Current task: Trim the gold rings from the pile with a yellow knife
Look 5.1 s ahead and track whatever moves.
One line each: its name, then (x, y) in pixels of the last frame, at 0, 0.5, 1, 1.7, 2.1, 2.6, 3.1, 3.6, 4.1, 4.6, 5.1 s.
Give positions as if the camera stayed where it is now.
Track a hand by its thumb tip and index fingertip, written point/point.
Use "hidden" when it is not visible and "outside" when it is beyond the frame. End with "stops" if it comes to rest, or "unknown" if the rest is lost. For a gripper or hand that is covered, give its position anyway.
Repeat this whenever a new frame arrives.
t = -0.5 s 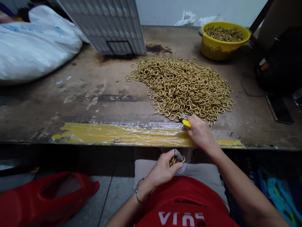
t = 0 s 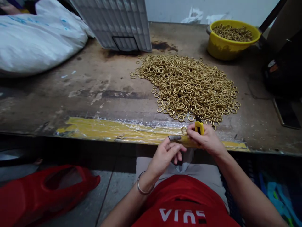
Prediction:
yellow utility knife: (199, 127) (202, 137) (188, 149) (184, 126) (184, 117) (191, 137) (185, 143) (176, 121) (185, 126) (186, 144) (194, 121)
small bunch of gold rings: hidden hidden hidden hidden hidden hidden hidden hidden (163, 143) (168, 144) (168, 153)
gold ring: (184, 131) (183, 141) (184, 142) (175, 144) (167, 144) hidden hidden hidden hidden hidden hidden
gold ring: hidden hidden hidden hidden hidden hidden hidden hidden (176, 135) (179, 137) (180, 146)
left hand: (182, 146)/(181, 146) (187, 146)/(186, 148) (186, 147)/(183, 148) (175, 148)/(172, 154) (169, 138)/(169, 140) (181, 140)/(179, 142) (182, 143)/(179, 143) (176, 147)/(174, 152) (174, 140)/(174, 137) (181, 142)/(178, 145) (181, 148)/(178, 151)
right hand: (187, 130)/(188, 134) (191, 138)/(188, 141) (195, 149)/(186, 145) (192, 128)/(188, 129) (183, 119)/(184, 122) (183, 137)/(182, 139) (193, 143)/(185, 142) (181, 122)/(179, 121) (175, 129)/(181, 136) (190, 143)/(187, 143) (197, 126)/(194, 126)

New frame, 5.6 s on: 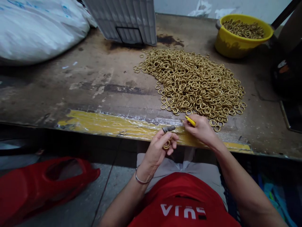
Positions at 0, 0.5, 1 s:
yellow utility knife: (190, 120) (194, 138) (187, 132)
left hand: (174, 133)/(174, 133) (189, 142)/(184, 142) (184, 144)/(181, 148)
right hand: (185, 123)/(186, 127) (193, 138)/(187, 137) (198, 130)/(194, 130)

